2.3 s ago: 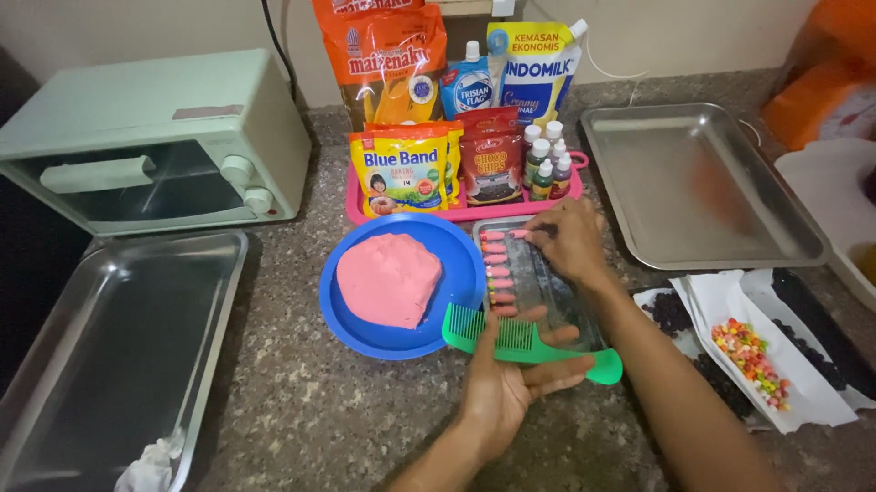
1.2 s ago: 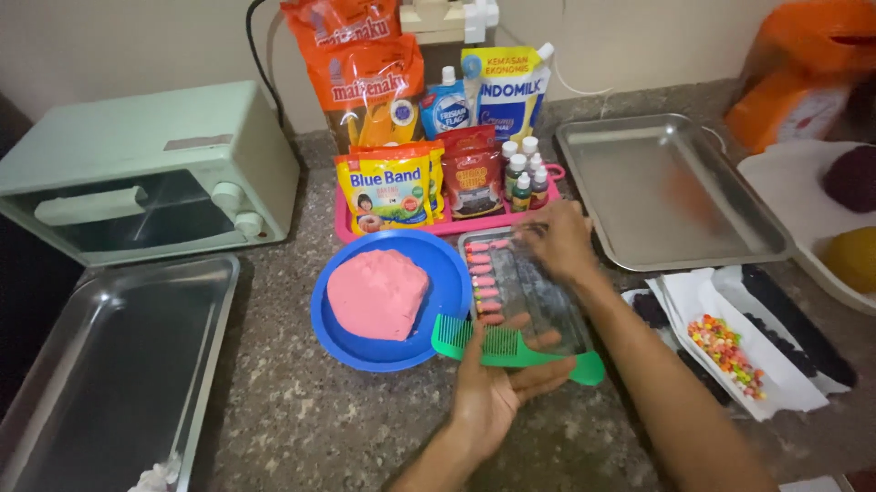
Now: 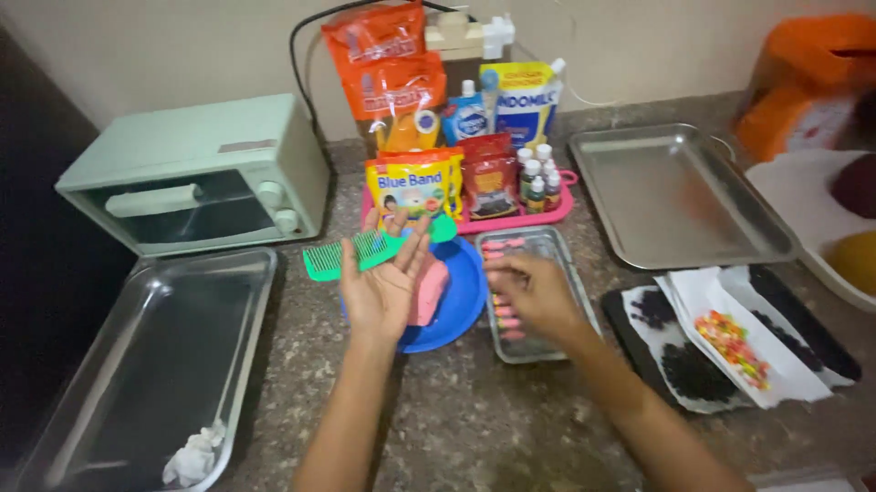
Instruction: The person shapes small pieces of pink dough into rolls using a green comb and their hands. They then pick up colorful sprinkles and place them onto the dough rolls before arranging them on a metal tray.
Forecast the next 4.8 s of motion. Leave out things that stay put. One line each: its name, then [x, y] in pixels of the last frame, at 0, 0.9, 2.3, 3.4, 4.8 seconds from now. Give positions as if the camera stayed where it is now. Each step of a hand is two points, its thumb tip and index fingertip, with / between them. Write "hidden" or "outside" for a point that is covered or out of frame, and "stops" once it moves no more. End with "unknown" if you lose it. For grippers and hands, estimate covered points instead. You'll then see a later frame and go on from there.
green comb: [375, 250] [365, 252] [374, 257] [409, 263] [395, 273]
small pink dough roll: hidden hidden [380, 289] [402, 299] hidden
left hand: [344, 238]/[376, 211] [331, 246]/[365, 216] [349, 246]/[374, 221] [379, 252]/[410, 229] [361, 262]/[415, 226]
right hand: [486, 286]/[477, 273] [438, 282]/[442, 274] [439, 293]/[446, 282] [409, 292]/[398, 289] [424, 286]/[397, 233]

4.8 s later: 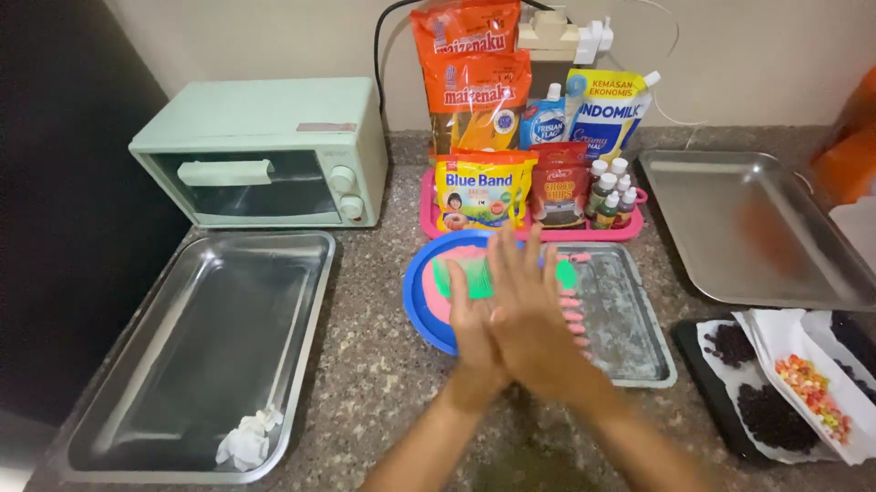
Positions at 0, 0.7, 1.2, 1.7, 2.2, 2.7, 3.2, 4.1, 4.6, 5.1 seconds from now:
green comb: [485, 279] [496, 284] [507, 284] [501, 282] [444, 259] [446, 262] [476, 270] [545, 295] [522, 309] [507, 316]
small pink dough roll: hidden [504, 321] [504, 325] [497, 316] [446, 286] [451, 289] [474, 303] [515, 339] [540, 361] hidden
left hand: [457, 264]/[505, 231] [455, 265]/[519, 241] [453, 267]/[517, 241] [485, 266]/[515, 245] [434, 249]/[445, 237] [440, 247]/[457, 227] [466, 246]/[507, 233] [477, 265]/[503, 217] [473, 274]/[542, 247] [474, 290]/[536, 251]
right hand: [506, 295]/[489, 237] [517, 259]/[488, 201] [501, 336]/[496, 318] [498, 312]/[496, 310] [515, 281]/[500, 277] [469, 320]/[467, 309] [480, 307]/[470, 299] [460, 310]/[456, 237] [489, 376]/[502, 224] [512, 292]/[503, 227]

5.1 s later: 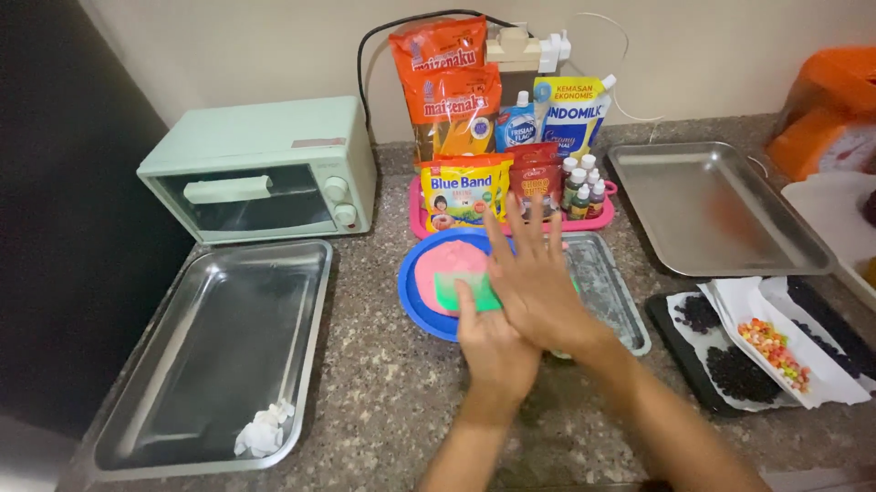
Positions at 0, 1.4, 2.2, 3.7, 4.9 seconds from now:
green comb: [486, 292] [494, 303] [525, 309] [505, 314] [547, 320]
small pink dough roll: hidden hidden [534, 358] hidden [549, 337]
left hand: [456, 270]/[507, 234] [473, 296]/[505, 244] [474, 300]/[539, 267] [477, 306]/[521, 271] [516, 305]/[566, 284]
right hand: [490, 272]/[478, 216] [493, 297]/[495, 241] [523, 305]/[526, 301] [527, 270]/[527, 253] [553, 347]/[553, 330]

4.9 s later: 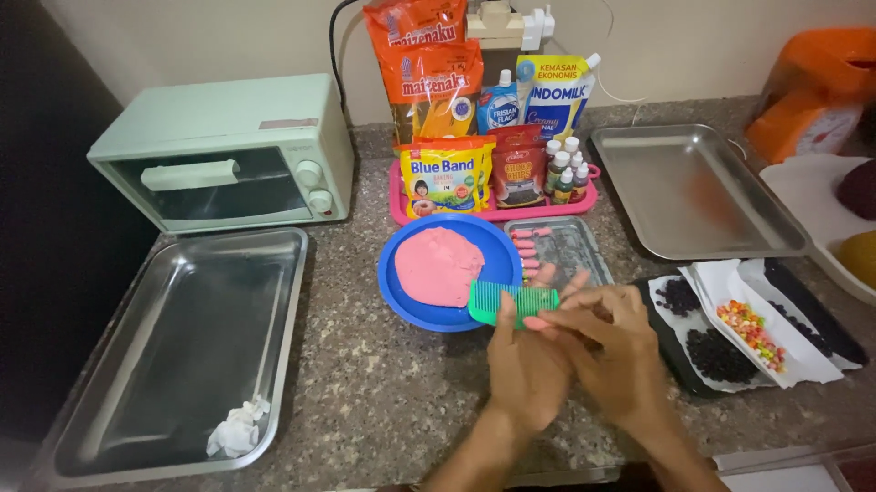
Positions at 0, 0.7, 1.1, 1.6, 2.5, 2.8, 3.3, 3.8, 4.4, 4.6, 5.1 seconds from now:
green comb: [534, 305] [529, 322] [567, 338] [571, 335] [562, 337] [593, 344] [618, 323] [645, 331] [668, 341] [699, 349] [706, 360]
small pink dough roll: [537, 323] hidden hidden [570, 321] hidden hidden [627, 308] [657, 315] [676, 322] [690, 328] [697, 339]
left hand: [502, 291]/[553, 267] [553, 307]/[602, 287] [559, 320]/[628, 316] [547, 308]/[597, 308] [564, 318]/[626, 318] [581, 314]/[633, 330] [608, 289]/[650, 285] [641, 298]/[677, 297] [662, 304]/[702, 311] [676, 305]/[720, 314] [691, 315]/[726, 331]
right hand: [541, 333]/[540, 316] [550, 300]/[538, 264] [583, 270]/[565, 248] [601, 283]/[573, 253] [578, 274]/[564, 282] [585, 273]/[578, 262] [645, 320]/[648, 298] [671, 320]/[673, 311] [683, 332]/[684, 318] [755, 322]/[749, 308] [773, 333]/[764, 333]

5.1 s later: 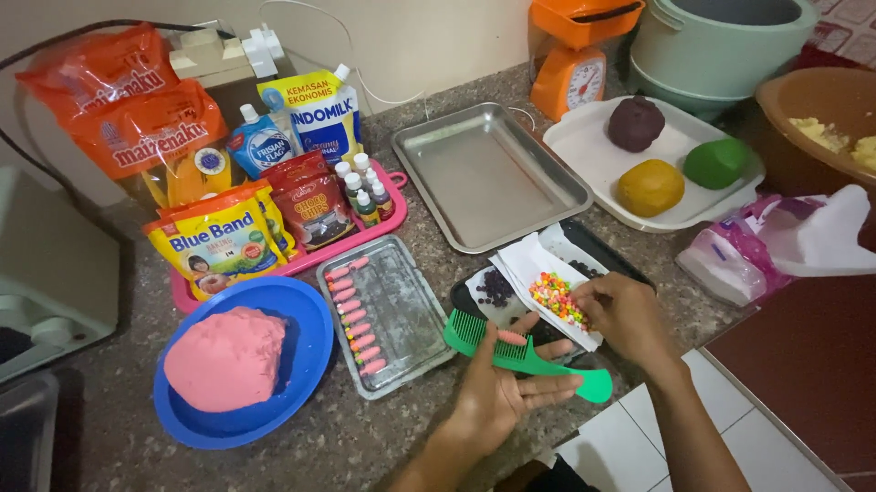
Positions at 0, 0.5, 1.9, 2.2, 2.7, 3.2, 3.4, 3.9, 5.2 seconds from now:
green comb: [523, 357] [521, 360] [522, 362] [522, 362] [519, 362] [513, 363] [522, 363] [519, 360] [502, 355]
left hand: [494, 320]/[536, 316] [489, 323]/[534, 319] [493, 324]/[536, 325] [491, 324]/[536, 323] [495, 326]/[531, 327] [497, 329]/[534, 329] [496, 326]/[530, 345] [485, 326]/[534, 323] [482, 327]/[529, 326]
right hand: [580, 297]/[574, 298] [586, 306]/[570, 309] [577, 307]/[570, 307] [575, 299]/[568, 306] [507, 333]/[506, 333] [508, 349]/[498, 333] [537, 301]/[531, 307] [546, 290]/[542, 291] [492, 344]/[491, 341]

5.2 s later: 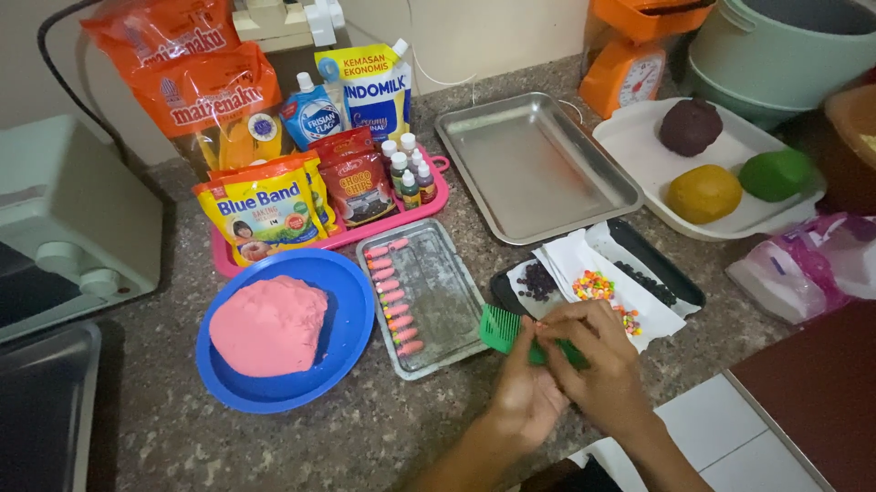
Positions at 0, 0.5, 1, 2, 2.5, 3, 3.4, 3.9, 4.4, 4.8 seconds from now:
green comb: [541, 348] [541, 350] [542, 348] [503, 346] [441, 379] [397, 438] [390, 441] [384, 442] [383, 440] [374, 437]
small pink dough roll: [543, 329] [548, 331] [547, 329] [500, 330] [429, 361] [402, 365] [407, 364] [399, 364] stops
left hand: [524, 318]/[570, 322] [528, 319]/[559, 337] [526, 318]/[572, 323] [484, 314]/[516, 305] [405, 354]/[455, 333] [347, 412]/[413, 389] [340, 414]/[408, 391] [333, 414]/[404, 392] [332, 414]/[401, 391] [322, 414]/[392, 390]
right hand: [541, 335]/[540, 332] [541, 337]/[538, 325] [543, 331]/[534, 321] [524, 337]/[514, 313] [451, 358]/[442, 346] [420, 364]/[408, 352] [425, 360]/[420, 352] [421, 359]/[418, 360] [426, 357]/[425, 359] [436, 300]/[442, 313]

